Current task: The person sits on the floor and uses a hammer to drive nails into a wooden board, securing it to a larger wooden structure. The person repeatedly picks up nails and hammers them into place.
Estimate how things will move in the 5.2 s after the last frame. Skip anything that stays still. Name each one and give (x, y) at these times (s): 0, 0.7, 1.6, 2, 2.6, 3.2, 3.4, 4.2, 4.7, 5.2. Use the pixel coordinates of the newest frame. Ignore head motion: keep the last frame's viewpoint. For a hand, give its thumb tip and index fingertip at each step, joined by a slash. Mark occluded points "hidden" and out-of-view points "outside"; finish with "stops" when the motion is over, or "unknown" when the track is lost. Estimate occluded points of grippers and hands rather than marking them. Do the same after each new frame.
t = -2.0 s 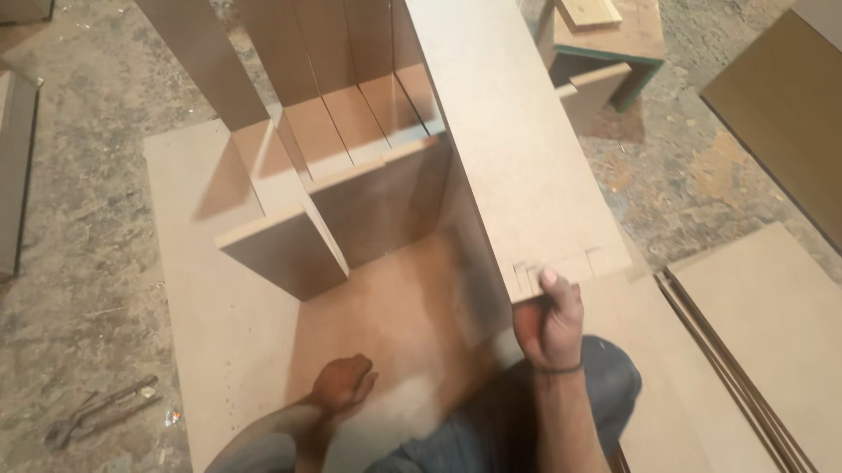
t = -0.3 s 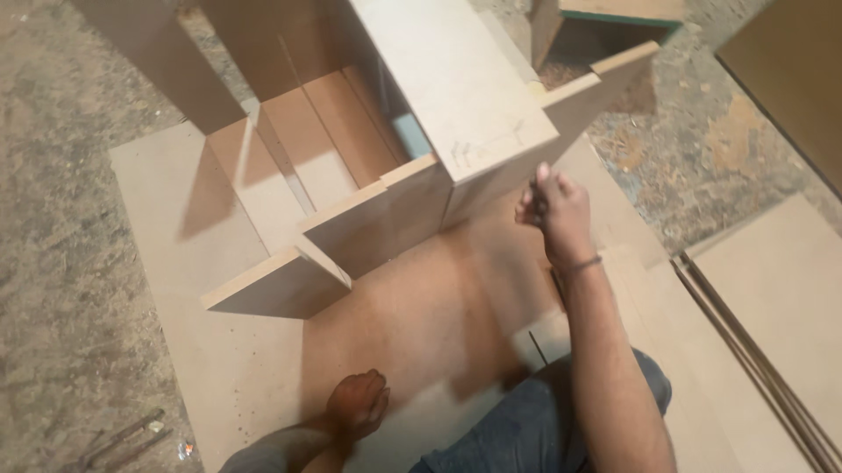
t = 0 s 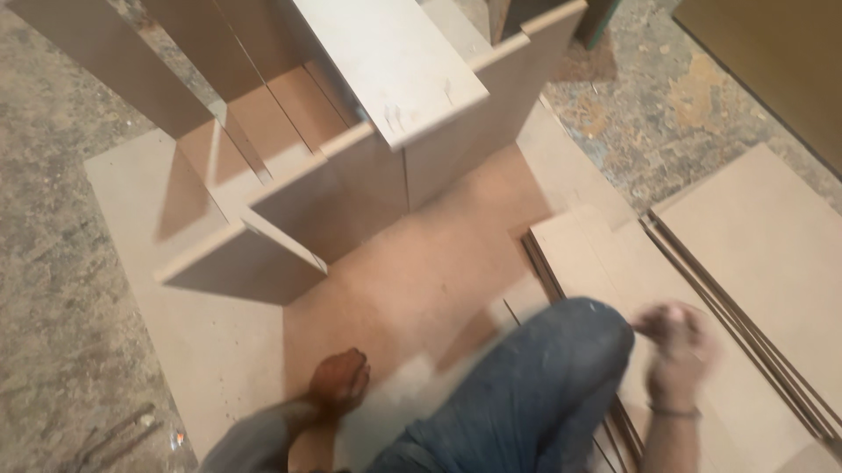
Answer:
long pencil-marked wooden board: (631, 296) (631, 296) (631, 296) (631, 296) (631, 296) (631, 296) (631, 296) (605, 335) (601, 342) (601, 342)
left hand: (367, 370)/(363, 368) (540, 338)/(542, 346) outside outside outside outside outside outside outside outside
right hand: (661, 314)/(657, 313) outside outside outside outside outside outside outside outside outside

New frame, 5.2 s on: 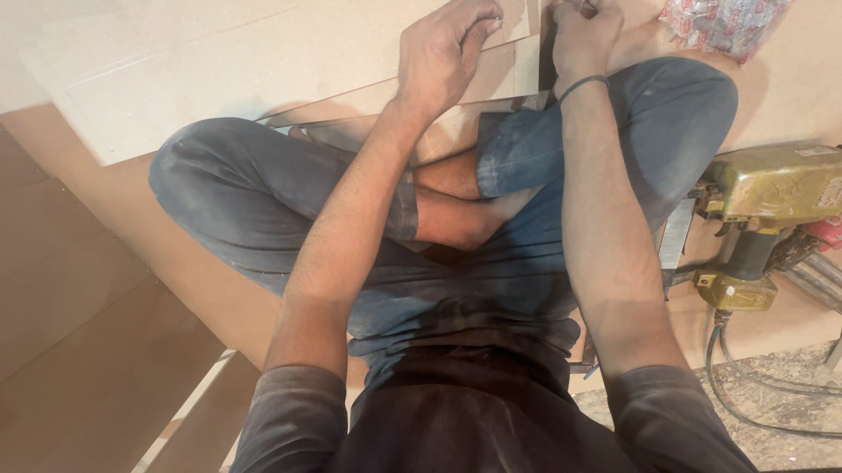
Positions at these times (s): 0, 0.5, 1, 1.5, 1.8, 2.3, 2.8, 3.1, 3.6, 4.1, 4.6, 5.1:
hammer with wooden handle: (555, 33) (558, 33) (558, 33) (555, 33) (554, 34) (606, 14) (543, 140) (531, 110) (505, 115) (534, 115) (573, 157) (550, 129)
small metal nail: (500, 18) (503, 17) (502, 17) (500, 16) (500, 15) (504, 32) (513, 44) (511, 21) (511, 24) (511, 27) (510, 39) (508, 39)
left hand: (494, 22)/(492, 16) (496, 16)/(495, 10) (496, 16)/(494, 10) (493, 16)/(491, 7) (494, 17)/(492, 7) (498, 34)/(502, 26) (500, 37)/(505, 25) (504, 32)/(511, 4) (505, 28)/outside (502, 41)/(497, 7) (497, 51)/(497, 7) (500, 41)/(497, 36)
right hand: outside outside (567, 2)/outside (565, 1)/outside outside (596, 2)/outside (544, 193)/(554, 160) (534, 178)/(549, 145) (536, 172)/(556, 133) (536, 178)/(554, 147) (558, 201)/(562, 173) (548, 191)/(561, 156)

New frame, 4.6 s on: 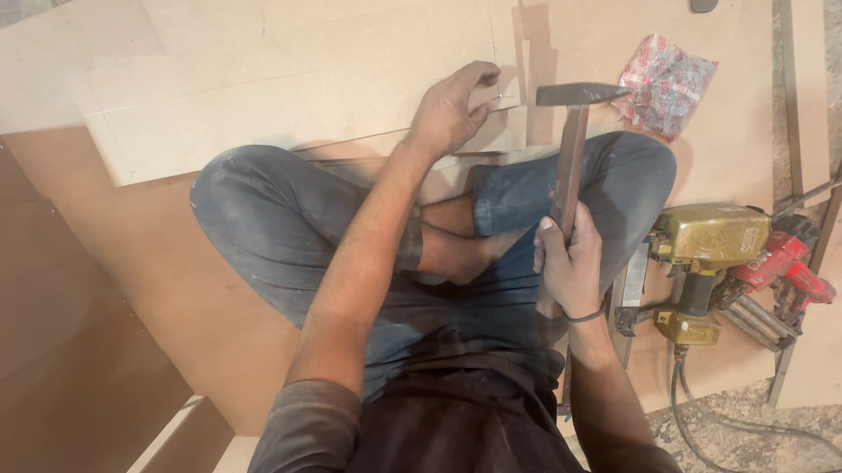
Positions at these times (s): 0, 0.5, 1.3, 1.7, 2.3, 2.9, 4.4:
hammer with wooden handle: (570, 164) (553, 153) (540, 139) (528, 150) (557, 147) (563, 166) (534, 156)
small metal nail: hidden hidden hidden hidden hidden (466, 185) (484, 205)
left hand: (491, 104)/(493, 72) (493, 98)/(491, 94) (489, 96)/(489, 89) (489, 101)/(485, 93) (433, 117)/(434, 127) (458, 178)/(459, 153) (474, 213)/(489, 178)
right hand: (545, 221)/(547, 199) (536, 213)/(545, 185) (528, 201)/(543, 171) (529, 203)/(542, 173) (549, 206)/(563, 178) (529, 224)/(540, 197) (488, 210)/(516, 185)

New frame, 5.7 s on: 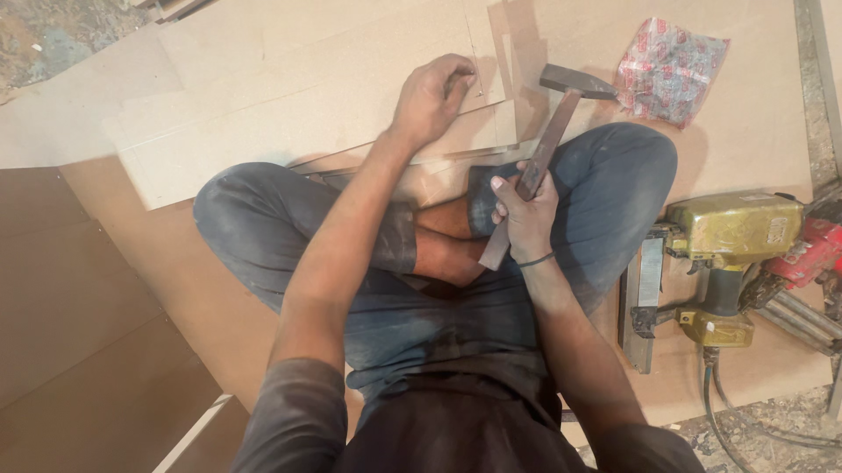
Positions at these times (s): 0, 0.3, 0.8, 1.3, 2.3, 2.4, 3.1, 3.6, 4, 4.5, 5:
hammer with wooden handle: (546, 147) (537, 136) (532, 136) (532, 133) (528, 125) (513, 123) (504, 130) (515, 127) (524, 140) (525, 135) (514, 127)
small metal nail: (475, 75) (480, 80) (482, 77) (482, 76) (482, 82) (482, 82) (482, 84) (483, 86) (476, 92) stops
left hand: (472, 78)/(473, 73) (472, 80)/(475, 76) (475, 73)/(477, 70) (473, 72)/(476, 68) (472, 85)/(475, 76) (470, 85)/(474, 72) (471, 89)/(474, 78) (469, 94)/(473, 83) (463, 97)/(467, 88) stops
right hand: (495, 180)/(518, 165) (486, 177)/(509, 162) (482, 175)/(506, 160) (483, 174)/(505, 159) (508, 189)/(521, 169) (509, 189)/(523, 162) (502, 193)/(519, 163) (507, 194)/(519, 165) (512, 205)/(526, 175) (516, 201)/(529, 171) (509, 193)/(524, 160)

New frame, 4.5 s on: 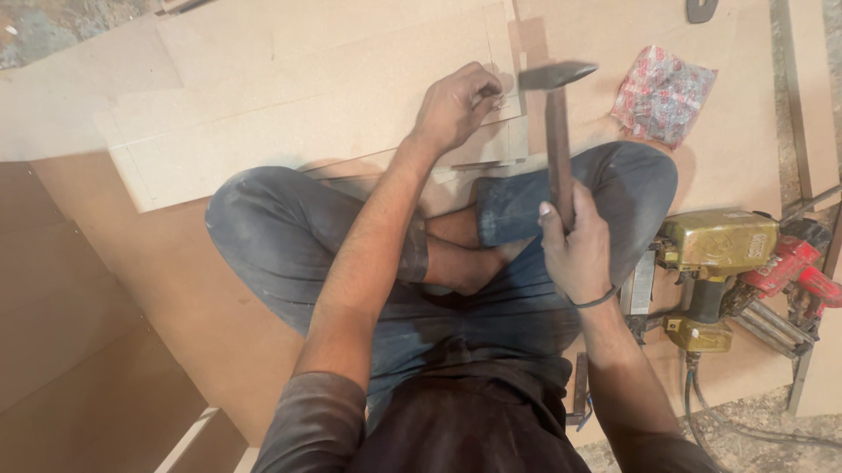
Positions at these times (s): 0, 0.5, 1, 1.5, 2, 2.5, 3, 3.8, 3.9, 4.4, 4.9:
hammer with wooden handle: (558, 142) (547, 134) (542, 138) (573, 132) (543, 144) (536, 147) (565, 181) (580, 138) (594, 130) (561, 87) (549, 93)
small metal nail: (500, 97) (498, 95) (498, 103) (512, 121) stops
small metal nail: hidden hidden hidden hidden hidden hidden hidden (506, 182) (514, 177) (486, 132) (478, 98)
left hand: (495, 101)/(494, 92) (493, 99)/(488, 94) (491, 101)/(487, 94) (482, 83)/(479, 80) (481, 84)/(479, 81) (479, 82)/(476, 84) (424, 81)/(427, 53) (507, 162)/(518, 148) (514, 164)/(521, 157) (483, 132)/(489, 124) (478, 95)/(474, 89)
right hand: (546, 206)/(559, 176) (540, 197)/(555, 166) (545, 191)/(557, 165) (556, 199)/(570, 169) (541, 201)/(555, 171) (539, 199)/(553, 174) (540, 220)/(543, 200) (516, 188)/(546, 170) (523, 183)/(554, 165) (523, 143)/(540, 119) (516, 148)/(534, 120)

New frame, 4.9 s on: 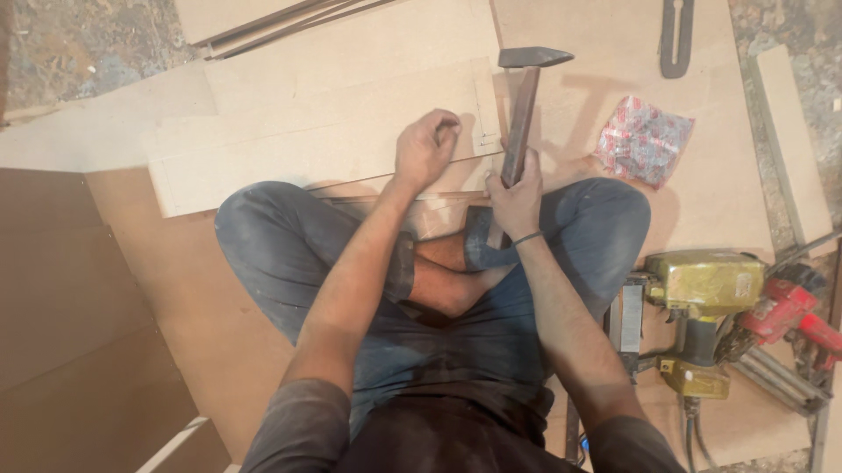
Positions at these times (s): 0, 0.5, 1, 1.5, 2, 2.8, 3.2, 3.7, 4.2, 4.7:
hammer with wooden handle: (520, 125) (538, 148) (547, 145) (538, 142) (536, 140) (539, 140) (524, 144) (548, 167) stops
small metal nail: (457, 127) (465, 146) (475, 101) (474, 101) (475, 99) (478, 102) (477, 100) (476, 106) stops
left hand: (456, 125)/(453, 120) (464, 145)/(462, 141) (471, 102)/(472, 100) (472, 100)/(472, 98) (473, 99)/(472, 96) (477, 102)/(477, 97) (474, 103)/(475, 97) (470, 106)/(472, 104) stops
right hand: (491, 173)/(507, 149) (506, 186)/(513, 172) (512, 177)/(522, 166) (506, 171)/(518, 160) (504, 170)/(516, 159) (508, 173)/(517, 164) (509, 197)/(514, 186) (520, 198)/(528, 187) stops

